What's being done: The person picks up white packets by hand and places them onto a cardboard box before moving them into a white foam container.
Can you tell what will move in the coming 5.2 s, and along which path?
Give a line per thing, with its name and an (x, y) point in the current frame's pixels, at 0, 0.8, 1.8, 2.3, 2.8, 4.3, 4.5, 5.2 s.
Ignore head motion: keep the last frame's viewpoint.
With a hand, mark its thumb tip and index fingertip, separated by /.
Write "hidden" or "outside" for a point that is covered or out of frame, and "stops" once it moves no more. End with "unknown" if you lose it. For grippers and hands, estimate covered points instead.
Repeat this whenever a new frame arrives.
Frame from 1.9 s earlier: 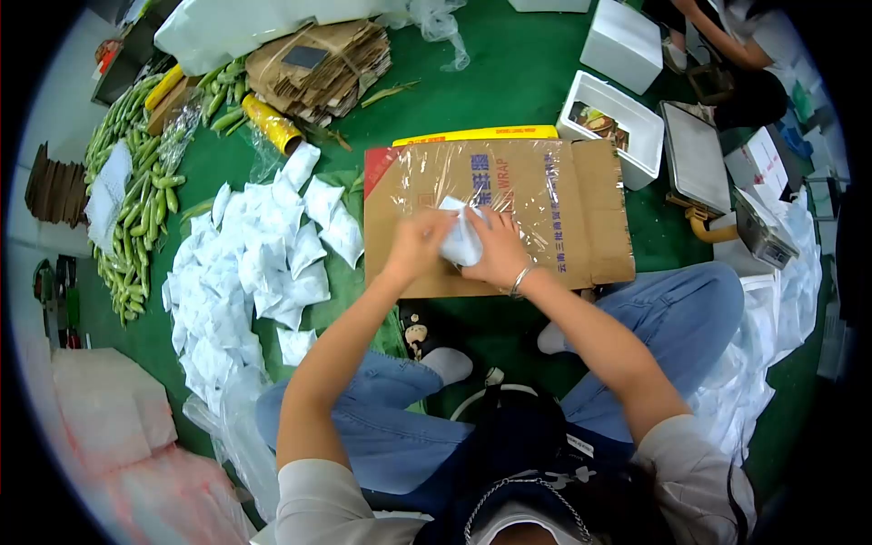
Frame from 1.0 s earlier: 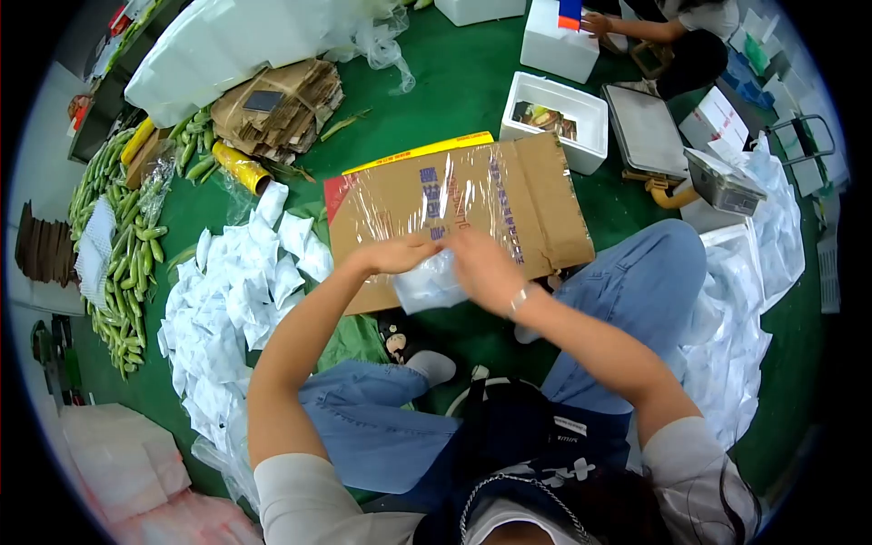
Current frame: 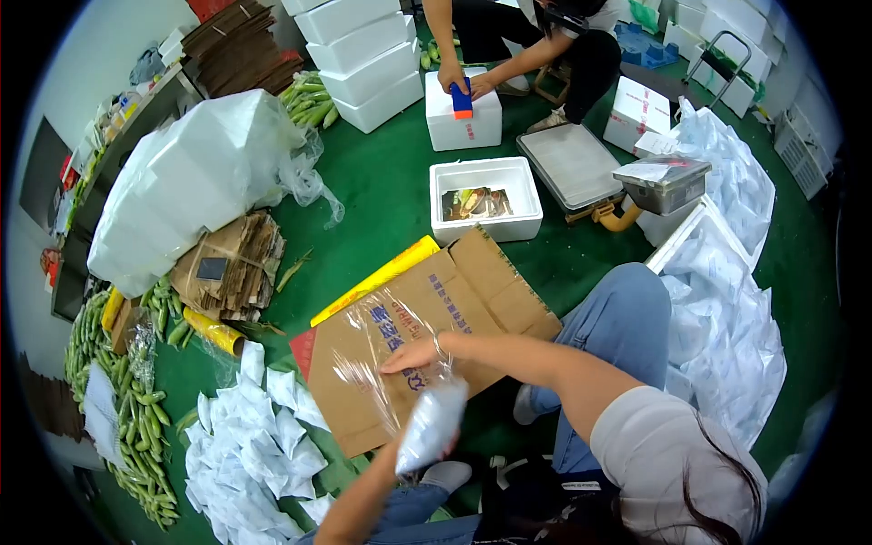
white packet: (431, 425) (396, 444) (472, 503) (428, 467) outside hidden hidden hidden
white packet: hidden hidden hidden hidden hidden (263, 456) (261, 454) (375, 346)
clear plastic wrap: (388, 347) (395, 335) (395, 335) (395, 335) (395, 335) (395, 335) (395, 335) (380, 331)
left hand: (432, 406)/(461, 426) (367, 446)/(369, 423) (430, 502)/(464, 477) (412, 503)/(416, 483) outside (271, 455)/(261, 477) (261, 458)/(266, 461) (366, 406)/(366, 414)
right hand: (380, 373)/(380, 373) (408, 416)/(414, 382) (428, 497)/(412, 491) (454, 419)/(445, 426) outside/(347, 534) (421, 439)/(422, 431) (418, 420)/(418, 405) (409, 364)/(382, 321)

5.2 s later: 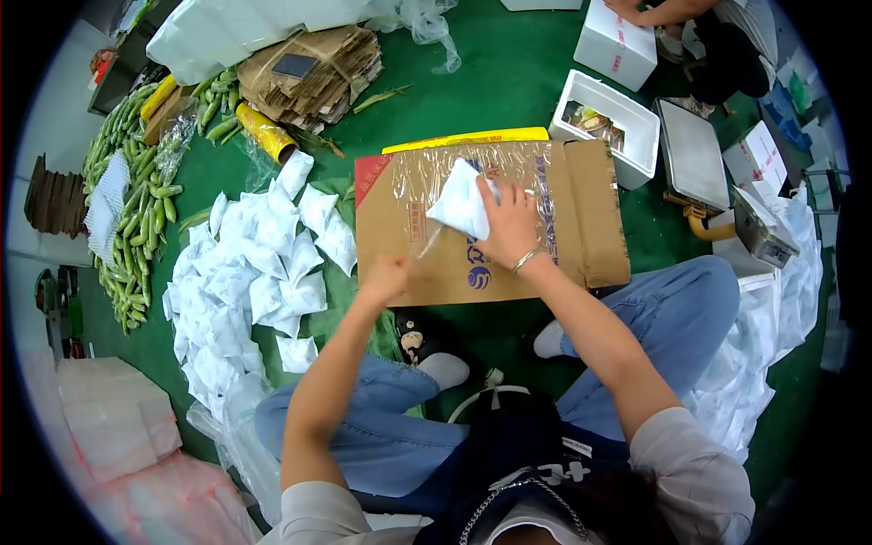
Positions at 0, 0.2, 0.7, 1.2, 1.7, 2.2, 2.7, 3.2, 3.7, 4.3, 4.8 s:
white packet: (462, 202) (444, 231) (484, 215) (469, 260) (493, 252) (479, 275) (463, 372) (481, 316) (475, 347) (489, 384) (257, 539)
clear plastic wrap: (463, 191) (458, 193) (481, 191) (500, 189) (472, 194) (465, 195) (473, 193) (466, 200) stops
left hand: (414, 262)/(408, 271) (412, 213)/(422, 219) (456, 239)/(476, 194) (488, 233)/(476, 216) (495, 264)/(484, 216) (499, 239)/(488, 247) (478, 359)/(487, 382) (434, 295)/(441, 282) (486, 328)/(501, 332) (532, 376)/(535, 348) (213, 517)/(207, 506)
right hand: (485, 237)/(486, 180) (473, 262)/(463, 205) (515, 267)/(531, 241) (504, 250)/(504, 224) (495, 282)/(491, 268) (459, 216)/(455, 228) (487, 280)/(484, 253) (498, 307)/(530, 276) (455, 425)/(448, 410) (483, 287)/(464, 297) (351, 527)/(340, 529)

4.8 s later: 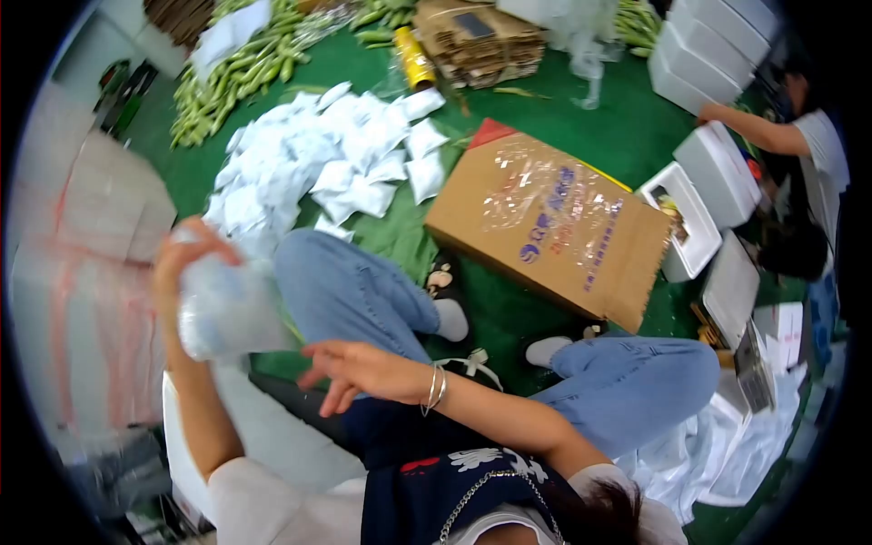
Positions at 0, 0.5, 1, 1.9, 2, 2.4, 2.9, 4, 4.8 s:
white packet: (334, 229) (334, 229) (321, 234) (557, 182) (552, 189) (564, 188) (578, 198) (557, 228) (494, 424)
clear plastic wrap: (545, 198) (545, 198) (545, 198) (559, 184) (558, 175) (563, 174) (591, 188) (572, 185) (571, 200)
left hand: (210, 257)/(214, 245) (224, 274)/(212, 269) (338, 236)/(334, 238) (493, 216)/(478, 230) (504, 184)/(498, 199) (539, 200)/(569, 175) (558, 208)/(572, 183) (563, 218)/(547, 196) (504, 399)/(468, 411)
right hand: (326, 357)/(303, 363) (497, 223)/(490, 223) (534, 261)/(528, 266) (557, 223)/(585, 180) (556, 227)/(582, 183) (559, 209)/(571, 178) (649, 192)/(649, 189) (545, 175)/(524, 185) (525, 223)/(529, 232)

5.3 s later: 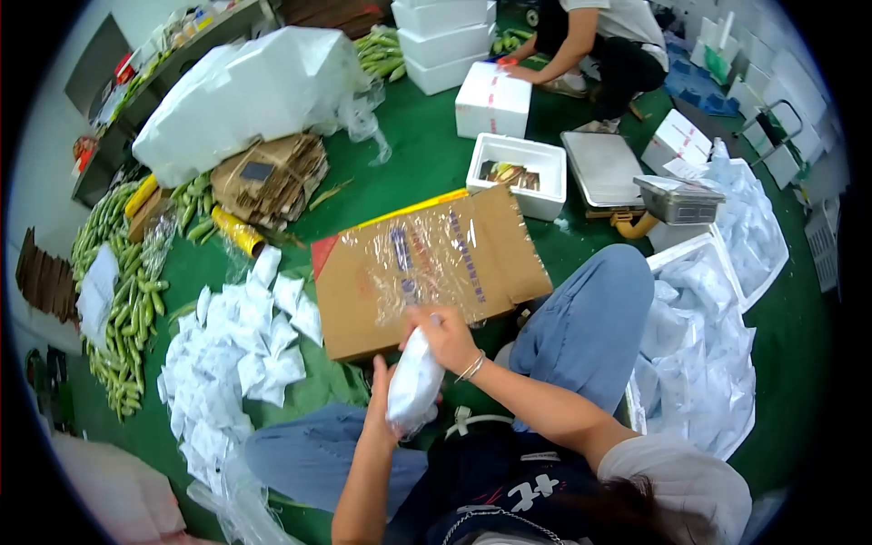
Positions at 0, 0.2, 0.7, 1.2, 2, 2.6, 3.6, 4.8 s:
white packet: (414, 383) (404, 358) (424, 400) (233, 510) hidden hidden hidden hidden
white packet: (253, 371) (253, 371) (253, 371) (253, 371) (253, 371) (250, 364) (432, 247) (422, 280)
left hand: (378, 359)/(424, 363) (376, 353)/(370, 349) (396, 367)/(439, 375) (276, 520)/(249, 508) (226, 441)/(221, 439) (261, 365)/(239, 370) (382, 360)/(362, 373) (410, 308)/(410, 265)
right hand: (412, 318)/(409, 339) (416, 321)/(431, 306) (389, 385)/(399, 382) (293, 530)/(249, 514) (388, 328)/(380, 320) (406, 377)/(388, 366) (422, 276)/(438, 240) (435, 327)/(457, 280)

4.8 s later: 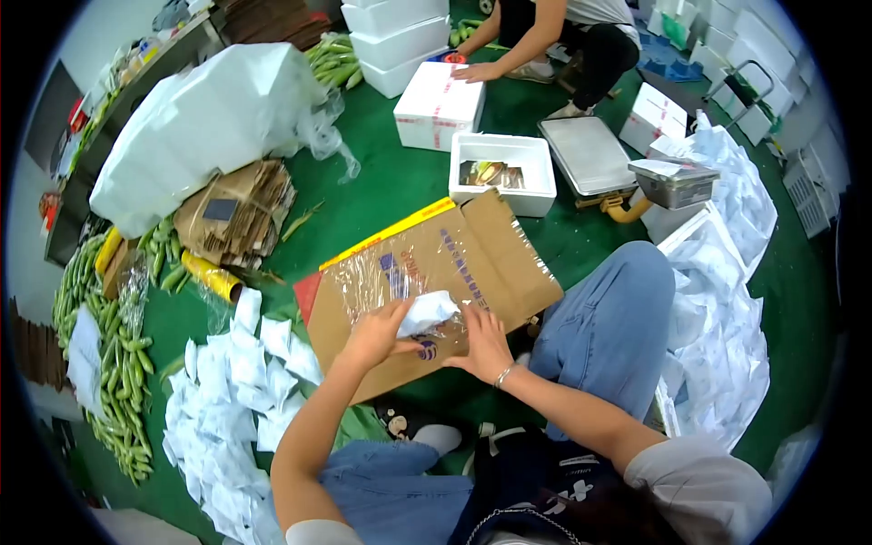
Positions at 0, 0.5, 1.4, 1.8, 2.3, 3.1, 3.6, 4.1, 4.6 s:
white packet: (428, 313) (428, 368) (436, 317) (433, 368) (434, 433) (445, 429) (484, 466) outside hidden
clear plastic wrap: (402, 277) (379, 307) (402, 271) (407, 273) (405, 280) stops
left hand: (420, 347)/(412, 300) (413, 342)/(409, 347) (429, 320)/(402, 304) (427, 341)/(443, 352) (433, 413)/(441, 428) (389, 412)/(394, 407) (445, 424)/(475, 418) outside unknown
right hand: (450, 360)/(466, 307) (431, 333)/(435, 321) (400, 302)/(397, 319) (398, 298)/(388, 313) (386, 370)/(379, 370) (421, 397)/(426, 371) (448, 435)/(454, 428) outside/(353, 544) (382, 355)/(383, 358)

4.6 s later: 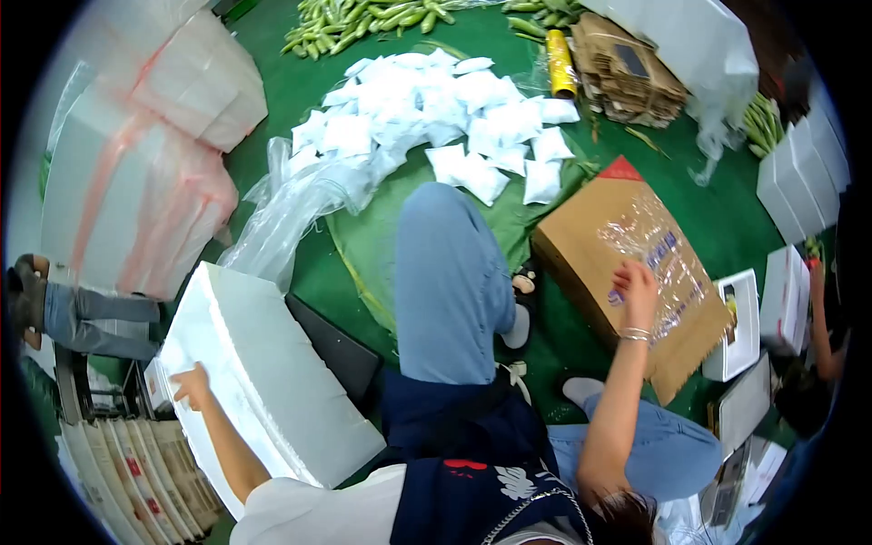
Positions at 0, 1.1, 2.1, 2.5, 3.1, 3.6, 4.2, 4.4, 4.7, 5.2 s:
white packet: (480, 178) (496, 243) (644, 255) (672, 263) (624, 290) (636, 288) (597, 307) (538, 363) (487, 399) (502, 419)
clear plastic wrap: (654, 259) (654, 259) (677, 245) (680, 243) (679, 267) (688, 260) (682, 274) (677, 253) (708, 285) (707, 288)
left hand: (198, 367)/(170, 382) (485, 242)/(489, 228) (654, 202)/(654, 216) (656, 262)/(689, 245) (659, 289)/(640, 281) (641, 307)/(662, 277) (631, 304)/(614, 326) (569, 393)/(551, 400) (508, 417)/(495, 402) (518, 437)/(516, 431)
right hand: (629, 262)/(623, 264) (558, 275)/(562, 273) (641, 291)/(673, 254) (658, 279)/(680, 267) (652, 313)/(667, 296) (637, 302)/(634, 301) (647, 262)/(634, 253) (646, 263)/(638, 252) (618, 280)/(616, 276) (577, 420)/(582, 388)

